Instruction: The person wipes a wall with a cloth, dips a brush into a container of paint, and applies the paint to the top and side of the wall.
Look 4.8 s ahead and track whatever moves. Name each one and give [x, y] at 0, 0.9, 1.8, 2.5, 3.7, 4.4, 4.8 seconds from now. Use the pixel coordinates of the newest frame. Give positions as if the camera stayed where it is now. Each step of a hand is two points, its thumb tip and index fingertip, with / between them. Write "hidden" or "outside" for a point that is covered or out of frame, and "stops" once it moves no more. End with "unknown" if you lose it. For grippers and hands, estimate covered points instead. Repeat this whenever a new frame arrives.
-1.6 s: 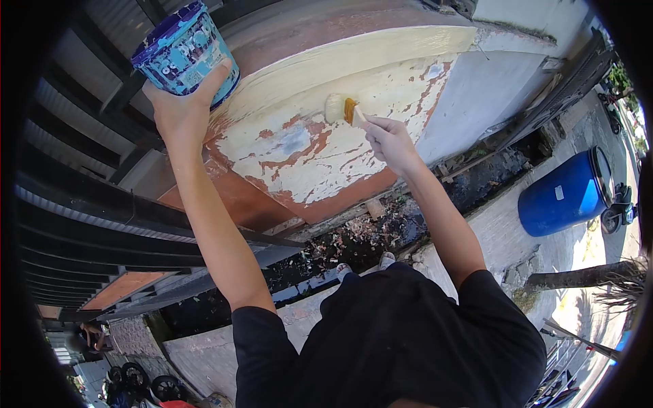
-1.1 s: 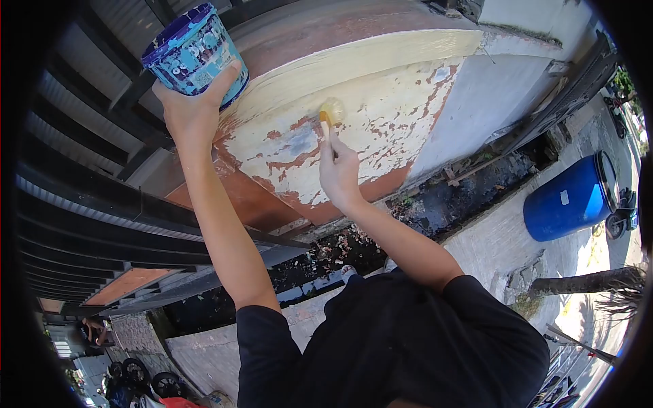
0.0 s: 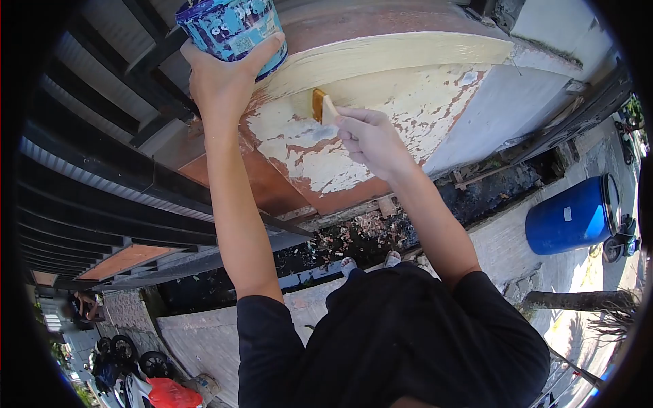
blue paint tub: [233, 35] [233, 24] [226, 22] [282, 156] [366, 309] [377, 287] [384, 280]
wooden paintbrush with red tip: [326, 109] [362, 145] outside [486, 99] [369, 333] [390, 304] [390, 284]
left hand: [280, 41]/[200, 38] [278, 39]/[201, 36] [275, 41]/[192, 40] [344, 191]/[252, 155] [381, 328]/[327, 300] [390, 309]/[341, 277] [396, 301]/[350, 270]
right hand: [338, 122]/[329, 118] [374, 158]/[366, 149] [460, 1]/[459, 1] [518, 95]/[521, 88] [364, 331]/[378, 321] [389, 304]/[402, 295] [390, 287]/[395, 281]

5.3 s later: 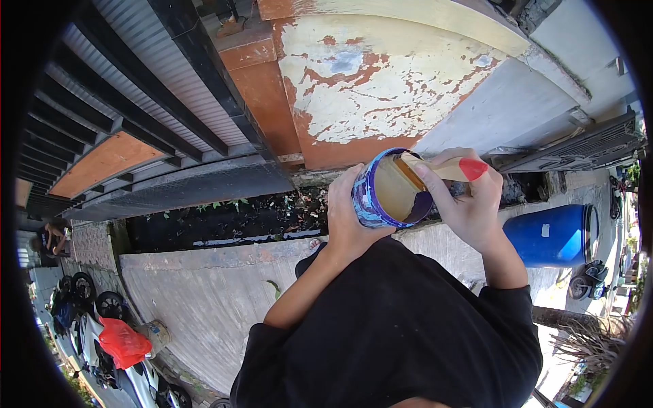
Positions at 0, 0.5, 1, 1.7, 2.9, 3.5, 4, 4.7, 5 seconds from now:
blue paint tub: [392, 190] [390, 186] [387, 185] [386, 186] [380, 187] [379, 187] [381, 186] [378, 188] [373, 190]
wooden paintbrush with red tip: [423, 171] [413, 172] [413, 168] [414, 168] [406, 172] [402, 170] [406, 171] [406, 176] [398, 182]
left hand: [391, 223]/[359, 169] [389, 221]/[360, 165] [387, 218]/[357, 163] [385, 220]/[354, 165] [382, 222]/[346, 167] [381, 221]/[348, 169] [381, 220]/[352, 167] [377, 221]/[345, 170] [375, 224]/[343, 172]
right hand: [423, 169]/[436, 166] [412, 174]/[422, 168] [409, 165]/[419, 168] [413, 168]/[422, 167] [404, 170]/[414, 165] [400, 173]/[407, 162] [406, 173]/[412, 165] [405, 174]/[416, 174] [396, 180]/[406, 182]

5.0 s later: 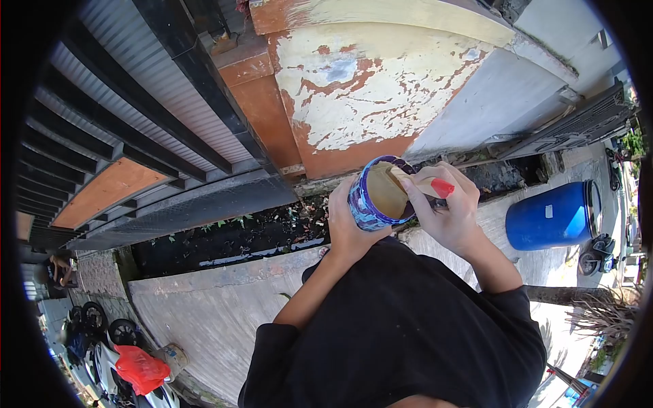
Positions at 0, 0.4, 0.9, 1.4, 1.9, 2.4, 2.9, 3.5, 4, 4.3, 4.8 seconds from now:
blue paint tub: [384, 193] [372, 198] [367, 203] [403, 187] [418, 177] [407, 173] [373, 178] [369, 182] [370, 181] [359, 190] [341, 195]
wooden paintbrush with red tip: [411, 183] [411, 181] [415, 191] [458, 169] [457, 159] [457, 146] [420, 141] [413, 149] [408, 109] [330, 35] [295, 23]
left hand: [389, 226]/[353, 178] [377, 230]/[339, 184] [378, 234]/[340, 187] [409, 217]/[375, 169] [419, 209]/[393, 161] [415, 200]/[378, 162] [391, 204]/[341, 175] [390, 205]/[337, 176] [388, 207]/[336, 178] [381, 214]/[324, 189] [368, 219]/[307, 199]
right hand: [409, 181]/[420, 182] [413, 177]/[423, 172] [439, 180]/[430, 181] [470, 165]/[470, 161] [460, 170]/[462, 162] [465, 140]/[462, 136] [427, 135]/[428, 129] [427, 135]/[422, 135] [425, 108]/[415, 102] [339, 40]/[338, 33] [304, 34]/[306, 23]

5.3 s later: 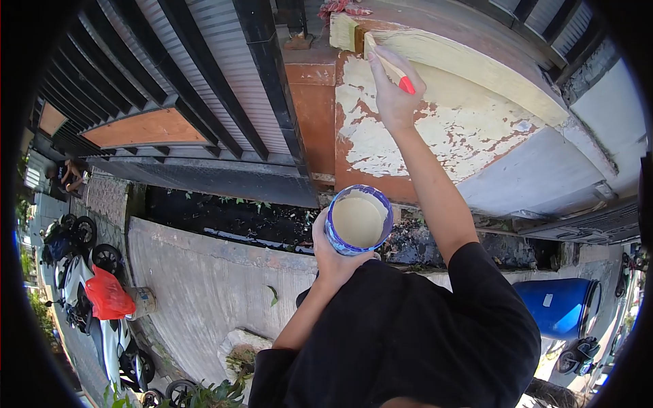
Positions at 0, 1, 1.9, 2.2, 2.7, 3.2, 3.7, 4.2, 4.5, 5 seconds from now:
blue paint tub: [358, 220] [346, 222] [322, 226] [327, 224] [328, 218] [329, 216] [329, 217] [331, 219] [336, 218] [328, 223]
wooden paintbrush with red tip: [369, 47] [453, 85] [325, 53] [341, 43] [362, 45] [372, 51] [370, 55] [451, 81] [369, 50] [504, 111]
left hand: [373, 249]/[326, 210] [363, 249]/[313, 214] [345, 247]/[293, 221] [350, 245]/[298, 219] [352, 238]/[299, 213] [351, 235]/[298, 210] [353, 239]/[299, 212] [356, 240]/[304, 211] [361, 240]/[309, 210] [353, 245]/[302, 215]
right hand: [373, 59]/[378, 51] [446, 91]/[451, 84] [315, 72]/[315, 61] [340, 60]/[340, 50] [364, 59]/[363, 51] [373, 58]/[372, 51] [377, 66]/[376, 59] [443, 90]/[447, 84] [378, 65]/[377, 57] [500, 115]/[505, 111]

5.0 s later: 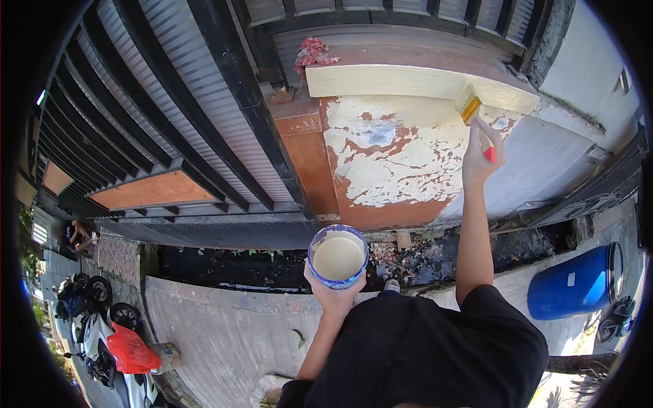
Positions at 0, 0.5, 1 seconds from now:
blue paint tub: [338, 256] [323, 267] hidden
wooden paintbrush with red tip: [474, 117] [327, 105] [394, 96]
left hand: [364, 272]/[313, 253] [352, 281]/[300, 266] unknown
right hand: [472, 123]/[475, 117] [323, 123]/[322, 113] [398, 106]/[398, 99]

